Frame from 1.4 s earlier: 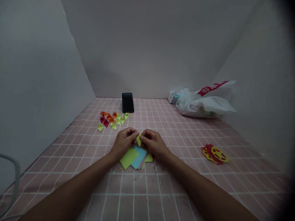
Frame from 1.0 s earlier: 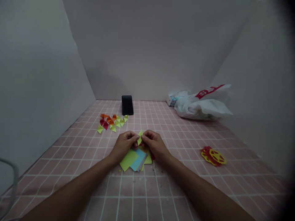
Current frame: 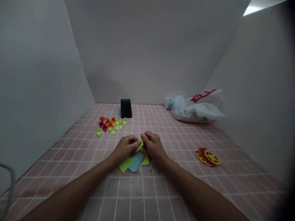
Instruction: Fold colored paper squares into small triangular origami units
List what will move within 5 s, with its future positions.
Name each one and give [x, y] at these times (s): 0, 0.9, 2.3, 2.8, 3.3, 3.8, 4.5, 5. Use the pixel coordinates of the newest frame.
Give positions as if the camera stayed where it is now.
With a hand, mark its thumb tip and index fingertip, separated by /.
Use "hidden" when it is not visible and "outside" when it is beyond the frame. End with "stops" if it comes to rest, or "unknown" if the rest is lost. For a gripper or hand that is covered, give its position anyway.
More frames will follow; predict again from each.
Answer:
folded yellow-green paper: [140, 144] [140, 138] [137, 138] [138, 142] [138, 140] stops
left hand: [142, 142]/[139, 146] [141, 140]/[140, 142] [136, 136]/[136, 140] [140, 140]/[137, 142] [138, 142]/[136, 145] [139, 139]/[135, 141] [139, 138]/[136, 140] [138, 141]/[138, 143]

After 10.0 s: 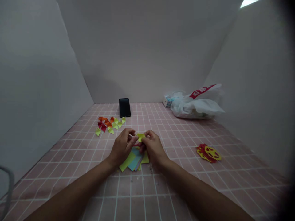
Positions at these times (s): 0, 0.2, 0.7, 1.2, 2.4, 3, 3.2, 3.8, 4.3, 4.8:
folded yellow-green paper: [141, 137] [140, 137] [135, 138] [136, 140] [137, 142] [137, 142] [137, 142] [136, 143] [136, 144] [138, 148]
left hand: [136, 137]/[135, 134] [138, 138]/[137, 134] [135, 135]/[134, 137] [136, 135]/[135, 137] [138, 137]/[138, 139] [138, 138]/[137, 141] [138, 138]/[138, 141] [138, 139]/[138, 142] [138, 138]/[137, 142] [141, 141]/[140, 145]
right hand: [142, 140]/[144, 136] [141, 139]/[144, 136] [137, 136]/[140, 141] [138, 135]/[140, 137] [137, 137]/[141, 138] [137, 138]/[141, 139] [137, 138]/[141, 139] [137, 138]/[140, 139] stops

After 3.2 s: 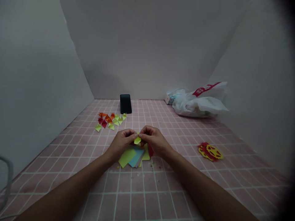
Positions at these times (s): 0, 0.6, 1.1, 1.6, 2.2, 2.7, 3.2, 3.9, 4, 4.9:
folded yellow-green paper: [138, 139] [137, 140] [137, 140] [139, 145] [139, 145] [139, 139] [139, 135] stops
left hand: [139, 135]/[139, 138] [139, 135]/[139, 138] [139, 135]/[138, 139] [142, 138]/[141, 142] [141, 142]/[140, 141] [141, 140]/[140, 138] [141, 137]/[138, 132] stops
right hand: [138, 135]/[142, 136] [138, 135]/[142, 136] [138, 136]/[141, 137] [138, 135]/[142, 139] [139, 136]/[142, 139] [141, 132]/[143, 137] [144, 130]/[145, 135] stops

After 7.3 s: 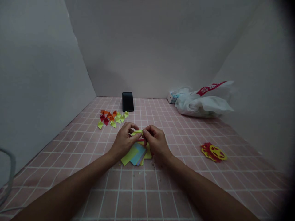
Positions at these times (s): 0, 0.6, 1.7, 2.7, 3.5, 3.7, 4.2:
folded yellow-green paper: [137, 133] [138, 129] [139, 136] stops

